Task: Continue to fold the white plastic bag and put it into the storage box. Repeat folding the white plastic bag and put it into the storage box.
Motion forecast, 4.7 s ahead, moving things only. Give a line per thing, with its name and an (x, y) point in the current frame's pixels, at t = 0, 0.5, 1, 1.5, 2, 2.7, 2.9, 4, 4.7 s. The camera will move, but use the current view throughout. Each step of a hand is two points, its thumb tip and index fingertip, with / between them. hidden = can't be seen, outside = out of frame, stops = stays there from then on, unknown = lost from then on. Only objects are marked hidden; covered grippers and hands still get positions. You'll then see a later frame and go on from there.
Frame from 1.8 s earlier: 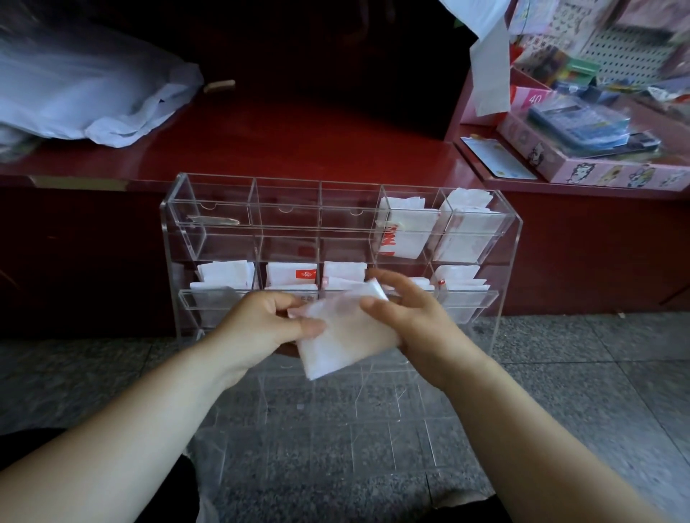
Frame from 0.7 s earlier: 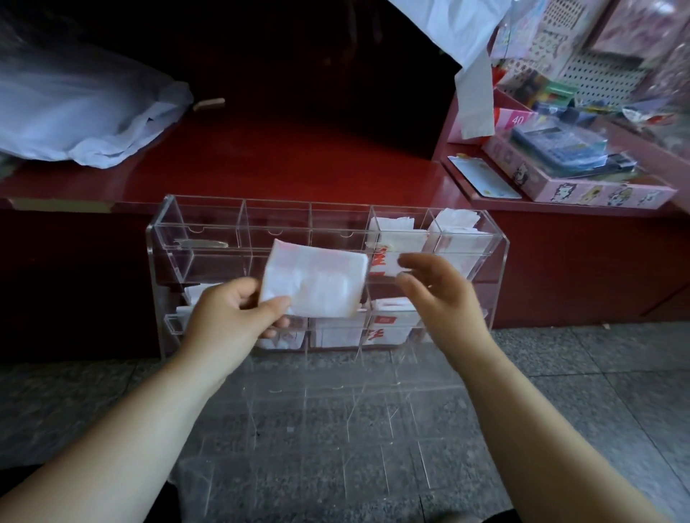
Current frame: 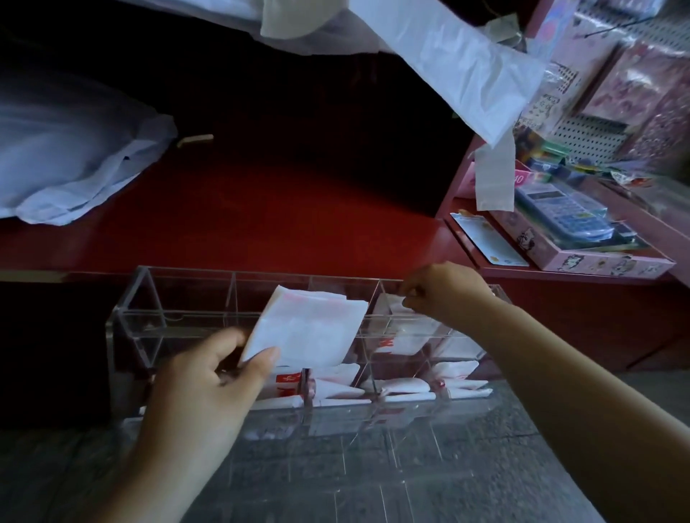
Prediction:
small folded white plastic bag: (306, 328) (317, 301) (420, 266) (421, 277) (432, 295) (424, 307) (417, 309) stops
white plastic bag with red print: (437, 52) (437, 52) (437, 52) (437, 52) (437, 52) (437, 52) (437, 52) (437, 52) (365, 120)
left hand: (288, 344)/(277, 371) (299, 311)/(287, 337) (404, 231)/(410, 239) (406, 240)/(408, 247) (419, 288)/(418, 299) (413, 297)/(410, 301) (410, 293)/(413, 298) (294, 323)/(278, 308) (187, 267)/(248, 283)
right hand: (398, 289)/(391, 283) (416, 294)/(407, 293) (431, 313)/(410, 300) (439, 317)/(416, 304) (469, 311)/(453, 303) (427, 304)/(419, 293) (422, 310)/(418, 304) (441, 134)/(474, 50) (438, 268)/(393, 208)

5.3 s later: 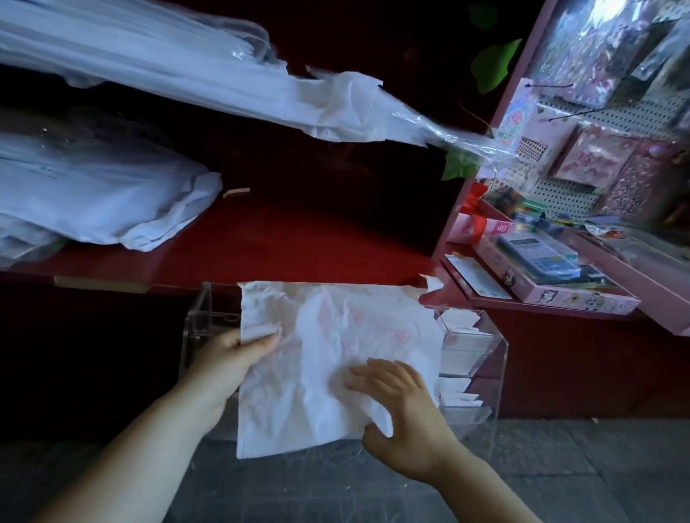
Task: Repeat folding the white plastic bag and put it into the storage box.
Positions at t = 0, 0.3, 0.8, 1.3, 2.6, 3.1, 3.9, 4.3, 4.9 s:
white plastic bag with red print: (336, 361) (333, 361) (333, 366) (326, 367) (324, 417) (355, 416) (338, 450) (338, 423) (331, 392)
left hand: (280, 333)/(286, 323) (264, 328)/(273, 332) (278, 343)/(283, 347) (217, 335)/(250, 320) (326, 375)/(333, 354) (285, 349)/(287, 359) (349, 375)/(324, 392) (337, 373)/(341, 365) (311, 345)/(319, 350)
right hand: (367, 421)/(341, 385) (433, 337)/(432, 326) (432, 354)/(431, 364) (440, 362)/(425, 341) (350, 390)/(358, 330) (380, 375)/(377, 393) (384, 360)/(379, 380) (382, 363)/(381, 379) (363, 385)/(361, 393)

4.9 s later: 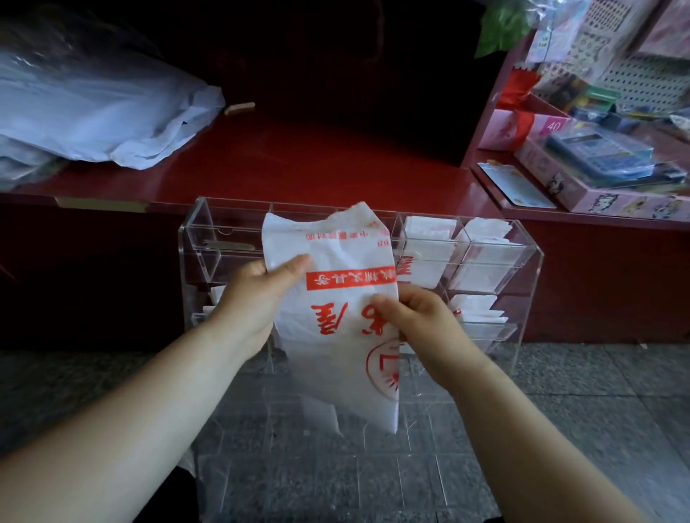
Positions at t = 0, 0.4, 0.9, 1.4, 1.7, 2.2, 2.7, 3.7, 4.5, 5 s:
white plastic bag with red print: (340, 307) (303, 278) (319, 313) (309, 258) (321, 267) (339, 268) (344, 298) (351, 338) (303, 299) (298, 292)
left hand: (308, 255)/(316, 259) (213, 205)/(236, 202) (182, 234)/(231, 254) (225, 248)/(229, 227) (236, 246)/(245, 248) (236, 252)/(251, 259) (216, 218)/(229, 262) (297, 259)/(304, 242) (285, 219)/(291, 220) (319, 262)/(315, 268)
right hand: (366, 295)/(362, 302) (371, 323)/(366, 324) (438, 353)/(411, 348) (447, 284)/(395, 277) (405, 296)/(408, 309) (452, 285)/(447, 292) (481, 275)/(474, 298) (345, 323)/(350, 344) (319, 349)/(325, 361) (313, 371)/(315, 374)

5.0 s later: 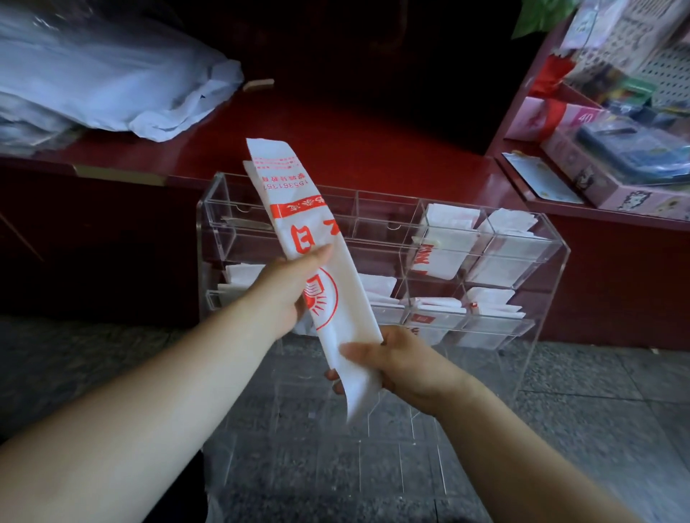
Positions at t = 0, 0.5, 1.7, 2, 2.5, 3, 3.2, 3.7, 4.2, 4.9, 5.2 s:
white plastic bag with red print: (316, 275) (308, 261) (325, 259) (329, 267) (332, 283) (355, 248) (363, 246) (345, 268) (369, 311) (345, 296) (341, 302)
left hand: (338, 246)/(334, 252) (339, 268)/(334, 268) (336, 280)/(343, 279) (341, 288)/(353, 289) (337, 279)/(351, 278) (342, 283)/(366, 280) (351, 249)/(379, 276) (348, 272)/(356, 275) (372, 290)/(381, 289) (346, 271)/(359, 271) (346, 279)/(355, 269)
right hand: (328, 354)/(330, 358) (341, 372)/(346, 376) (367, 296)/(345, 311) (360, 321)/(354, 277) (345, 324)/(338, 313) (367, 299)/(371, 316) (381, 292)/(383, 310) (369, 292)/(375, 299) (367, 290)/(365, 299) (361, 309)/(372, 315) (390, 297)/(378, 287)

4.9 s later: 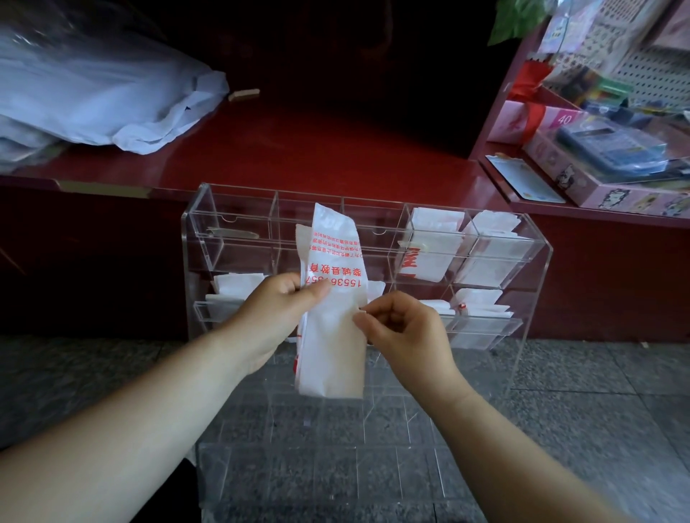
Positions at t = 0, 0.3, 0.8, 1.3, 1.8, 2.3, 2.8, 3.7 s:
white plastic bag with red print: (332, 302) (328, 308) (337, 308) (361, 284) (364, 328) (350, 287) (394, 164) (380, 248)
left hand: (333, 277)/(345, 277) (333, 285)/(341, 275) (329, 277)/(345, 278) (372, 286)/(368, 281) (360, 325)/(360, 325) (318, 263)/(325, 258) (382, 135)/(394, 130) (392, 222)/(400, 217)
right hand: (348, 314)/(359, 320) (377, 302)/(364, 292) (340, 329)/(338, 305) (356, 296)/(371, 328) (373, 297)/(377, 297) (376, 298)/(380, 291) (431, 279)/(424, 271) (425, 282)/(413, 275)

